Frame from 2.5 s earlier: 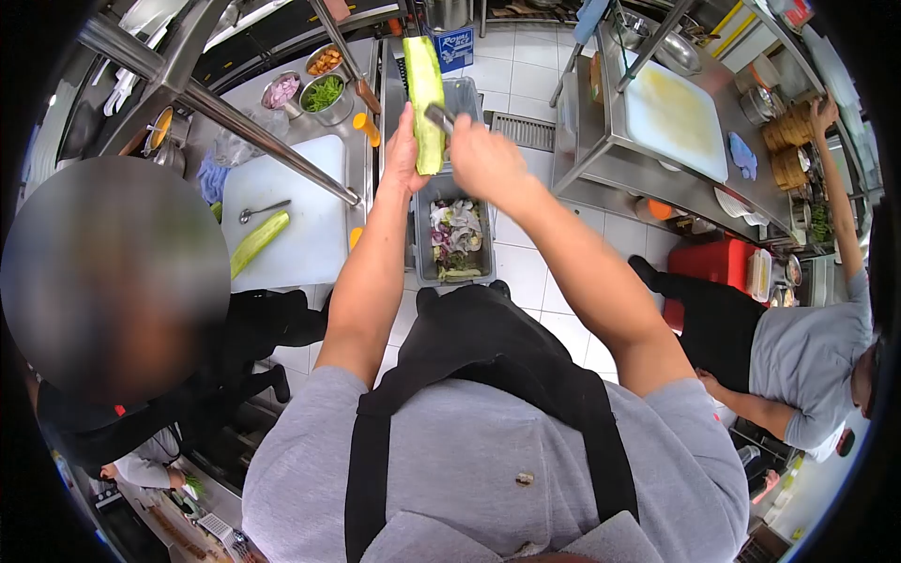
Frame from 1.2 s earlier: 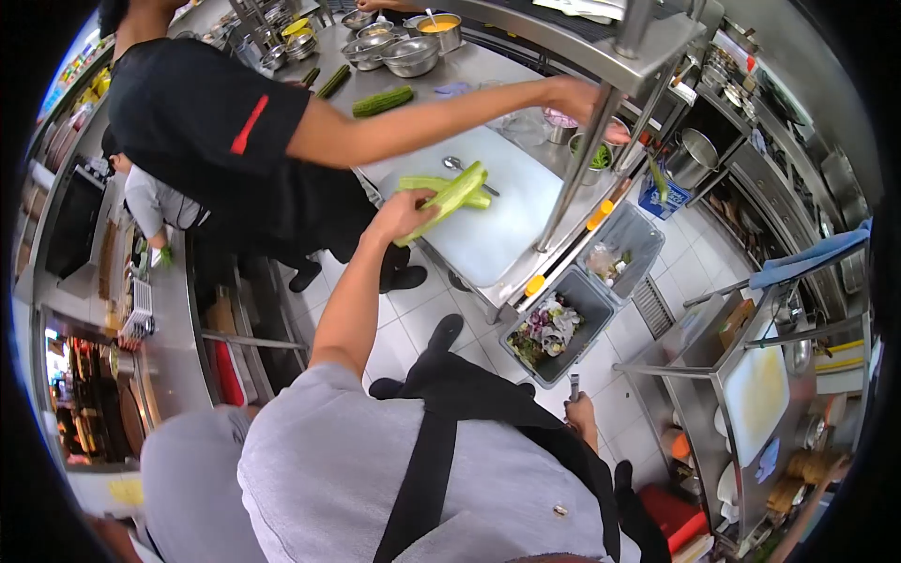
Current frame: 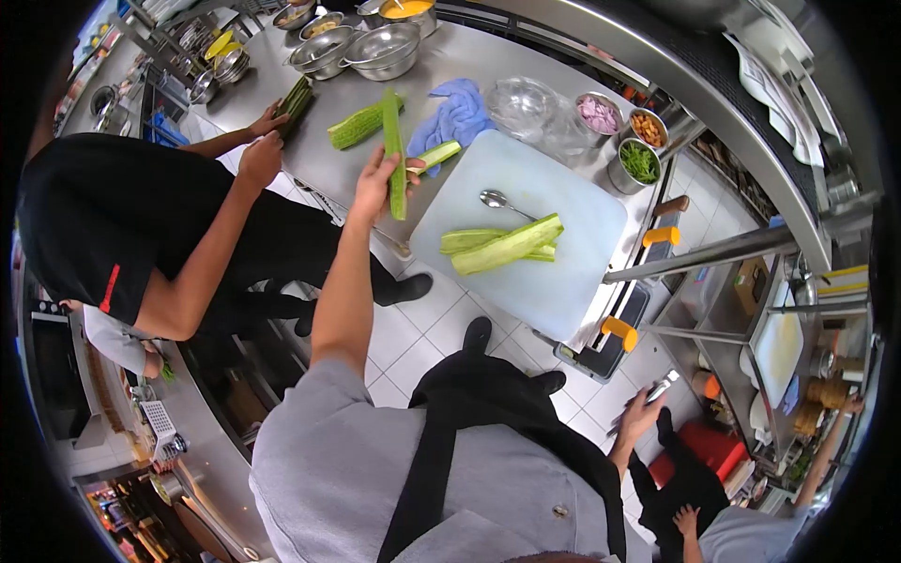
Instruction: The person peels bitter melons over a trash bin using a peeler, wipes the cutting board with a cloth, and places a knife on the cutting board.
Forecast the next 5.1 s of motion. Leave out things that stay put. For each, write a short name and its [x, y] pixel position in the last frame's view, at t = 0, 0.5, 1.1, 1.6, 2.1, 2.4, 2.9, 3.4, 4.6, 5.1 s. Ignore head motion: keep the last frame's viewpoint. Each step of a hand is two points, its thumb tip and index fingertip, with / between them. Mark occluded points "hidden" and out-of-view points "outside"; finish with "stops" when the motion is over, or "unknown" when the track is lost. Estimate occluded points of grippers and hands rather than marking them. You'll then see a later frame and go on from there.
pale green bitter melon half: [394, 155] [642, 345] [723, 322] [729, 304] [721, 297] [721, 289] [716, 267] [729, 272] [741, 287] [748, 273]
metal tongs used as a peeler: [650, 396] [687, 341] [720, 357] [717, 352] [713, 361] [708, 358] [686, 371] [710, 363] [764, 296] [720, 316]
left hand: [406, 158]/[404, 146] [641, 335]/[649, 345] [736, 310]/[727, 319] [730, 291]/[718, 294] [715, 277]/[713, 285] [714, 285]/[712, 294] [709, 265]/[715, 269] [722, 274]/[727, 265] [734, 294]/[737, 281] [739, 285]/[740, 266]
right hand: [645, 389]/[652, 384] [686, 366]/[698, 341] [719, 375]/[716, 363] [717, 345]/[710, 349] [711, 361]/[704, 362] [708, 358]/[703, 349] [682, 364]/[680, 368] [711, 356]/[704, 354] [750, 317]/[753, 315] [706, 339]/[707, 335]

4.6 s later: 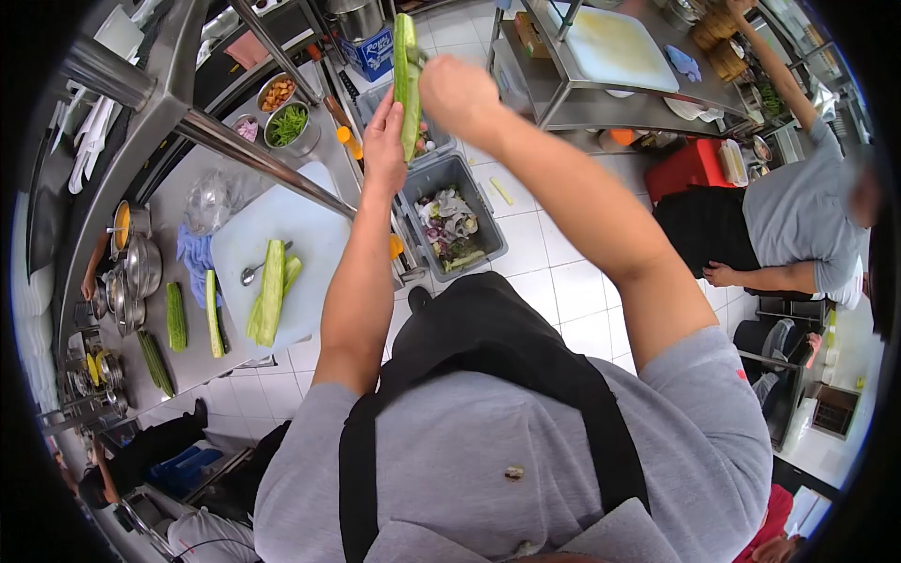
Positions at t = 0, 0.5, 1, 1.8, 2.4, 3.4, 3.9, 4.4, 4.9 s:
pale green bitter melon half: [407, 89] [395, 73] [393, 61] [376, 79] [414, 111] [380, 110] [384, 112] [406, 165] [403, 115]
metal tongs used as a peeler: [427, 63] [415, 136] [419, 130] [438, 100] [428, 106] [418, 164] [456, 186] [449, 99] [442, 180]
left hand: [400, 105]/[403, 89] [392, 96]/[387, 79] [395, 93]/[387, 79] [364, 97]/[376, 74] [390, 106]/[421, 101] [354, 94]/[395, 94] [368, 87]/[393, 97] [415, 136]/[439, 149] [390, 120]/[418, 114]
right hand: [440, 94]/[447, 85] [427, 167]/[432, 160] [422, 169]/[431, 158] [449, 112]/[452, 108] [445, 131]/[448, 123] [440, 192]/[446, 191] [473, 211]/[476, 199] [437, 132]/[454, 98] [429, 157]/[428, 164]

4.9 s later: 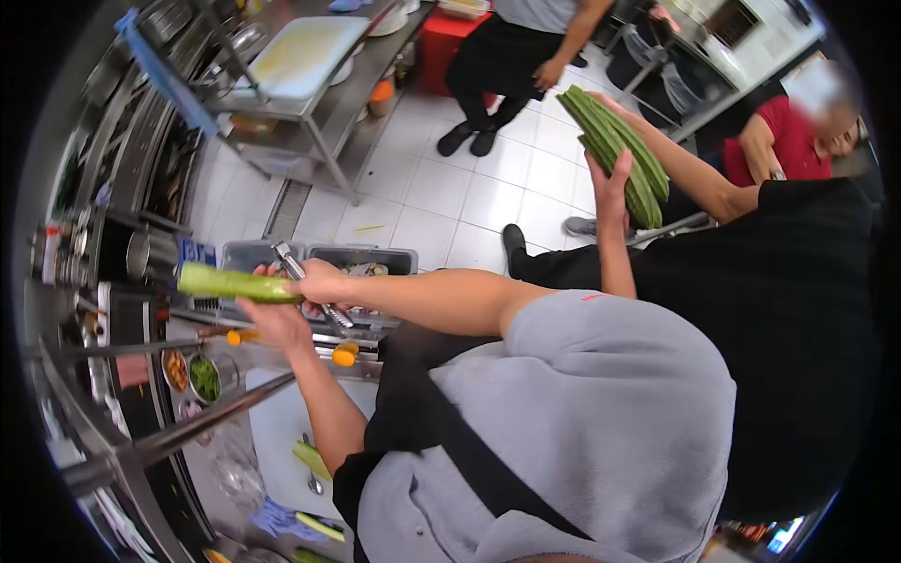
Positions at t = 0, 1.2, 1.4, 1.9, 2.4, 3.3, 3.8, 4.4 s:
pale green bitter melon half: [239, 284] [258, 256] [258, 253] [259, 249] [215, 286] [220, 250] [221, 256] [234, 269]
metal tongs used as a peeler: [310, 283] [295, 274] [290, 284] [283, 294] [321, 278] [242, 267] [252, 277] [264, 288]
left hand: [237, 298]/[246, 271] [241, 273]/[255, 263] [239, 280]/[248, 267] [239, 282]/[246, 266] [222, 318]/[209, 295] [216, 281]/[222, 253] [218, 281]/[206, 264] [229, 297]/[220, 276]
right hand: [284, 284]/[291, 286] [297, 280]/[304, 281] [295, 288]/[296, 292] [298, 295]/[297, 300] [339, 270]/[331, 263] [277, 277]/[278, 270] [251, 263]/[253, 250] [295, 288]/[293, 279]

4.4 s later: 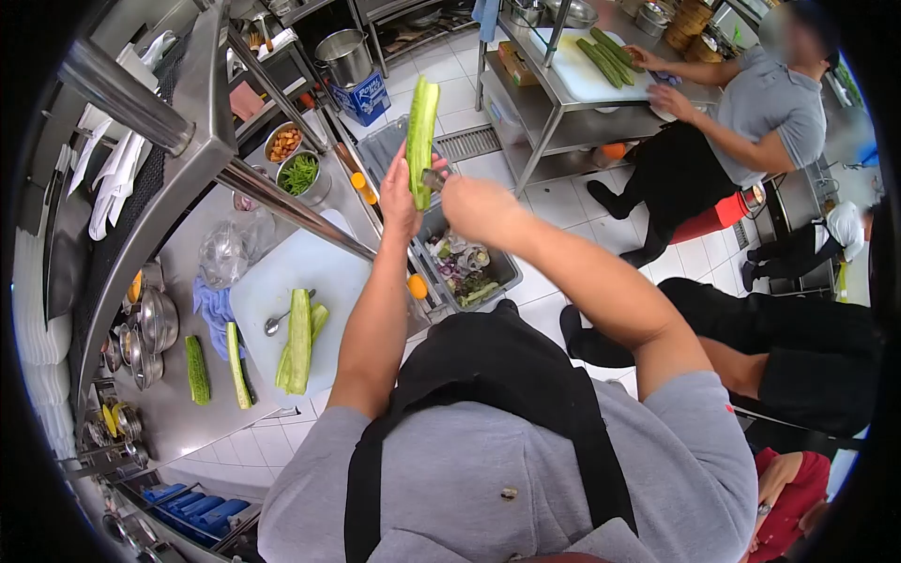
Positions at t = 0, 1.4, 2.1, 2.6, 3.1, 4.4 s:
pale green bitter melon half: [421, 142] [460, 127] [273, 332] [270, 349] stops
pale green bitter melon half: [238, 365] [238, 365] [238, 365] [238, 365] [238, 365] [445, 212]
metal tongs used as a peeler: [436, 182] [484, 204] [501, 314] [496, 386] [519, 429] [464, 199]
left hand: [404, 155]/[412, 135] [459, 143]/[454, 148] [249, 362]/[260, 359] [236, 364]/[239, 363] [218, 357]/[205, 345] [430, 219]/[446, 200]
right hand: [457, 209]/[461, 202] [504, 220]/[496, 215] [486, 312]/[489, 311] [490, 381]/[495, 380] [513, 423]/[519, 420] [468, 233]/[476, 219]

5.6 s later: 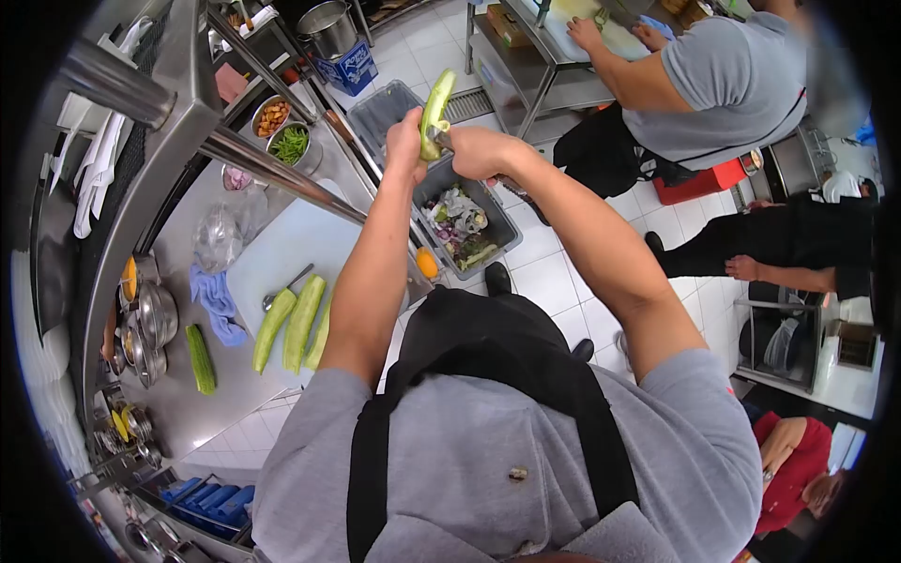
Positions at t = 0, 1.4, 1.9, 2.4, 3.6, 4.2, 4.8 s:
pale green bitter melon half: [435, 114] [414, 102] [415, 89] [406, 80] [410, 134] [413, 136] [412, 116]
metal tongs used as a peeler: [465, 153] hidden [428, 91] [424, 140] [449, 114] [445, 142] [454, 112]
left hand: [418, 108]/[437, 114] [404, 98]/[407, 90] [395, 100]/[409, 88] [388, 97]/[406, 84] [406, 113]/[418, 116] [401, 119]/[429, 118] [397, 101]/[421, 101]
right hand: [463, 163]/[464, 169] [457, 169]/[458, 166] [437, 115]/[446, 105] [450, 166]/[448, 155] [469, 131]/[463, 108] [430, 148]/[439, 140] [445, 165]/[454, 156]

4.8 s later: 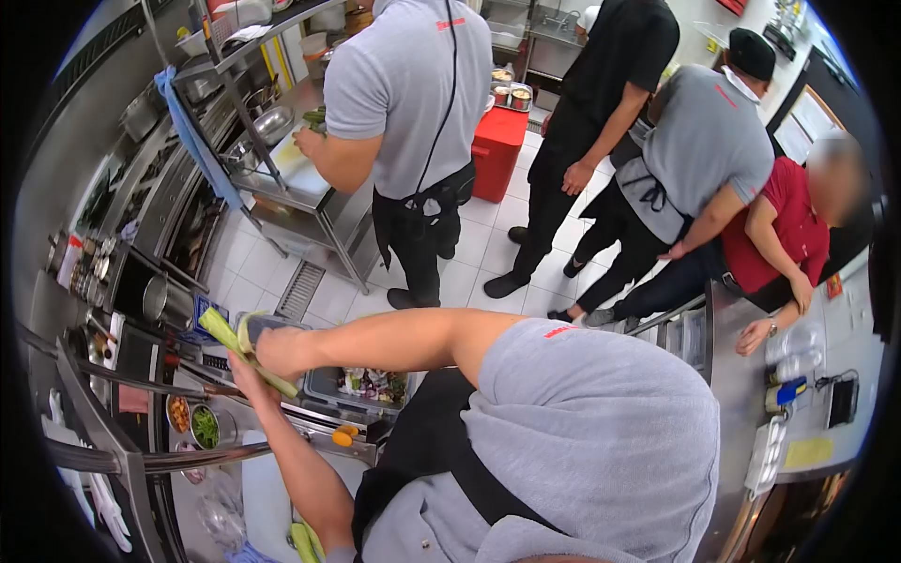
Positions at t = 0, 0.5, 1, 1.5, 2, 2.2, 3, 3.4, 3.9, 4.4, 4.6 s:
pale green bitter melon half: [246, 352] [259, 346] [249, 343] [266, 354] [251, 354] [251, 352] [236, 332] [219, 335] [227, 337] [212, 335] [205, 329]
metal tongs used as a peeler: [259, 332] [264, 335] [269, 338] [300, 353] [268, 364] [266, 360] [263, 380] [284, 390] [256, 327] [214, 322] [242, 369]
left hand: [229, 351]/[243, 337] [237, 337]/[256, 325] [234, 332]/[249, 326] [260, 350]/[271, 344] [249, 365]/[255, 351] [251, 360]/[261, 349] [236, 356]/[241, 342] [217, 353]/[217, 333] [230, 356]/[225, 334] [213, 354]/[213, 333] [207, 354]/[207, 335]
right hand: [285, 371]/[286, 359] [279, 357]/[280, 348] [274, 350]/[273, 345] [292, 362]/[301, 365] [289, 371]/[295, 371] [281, 373]/[289, 368] [291, 383]/[299, 383] [312, 389]/[317, 387] [272, 337]/[264, 317] [240, 338]/[238, 321] [267, 374]/[261, 356]

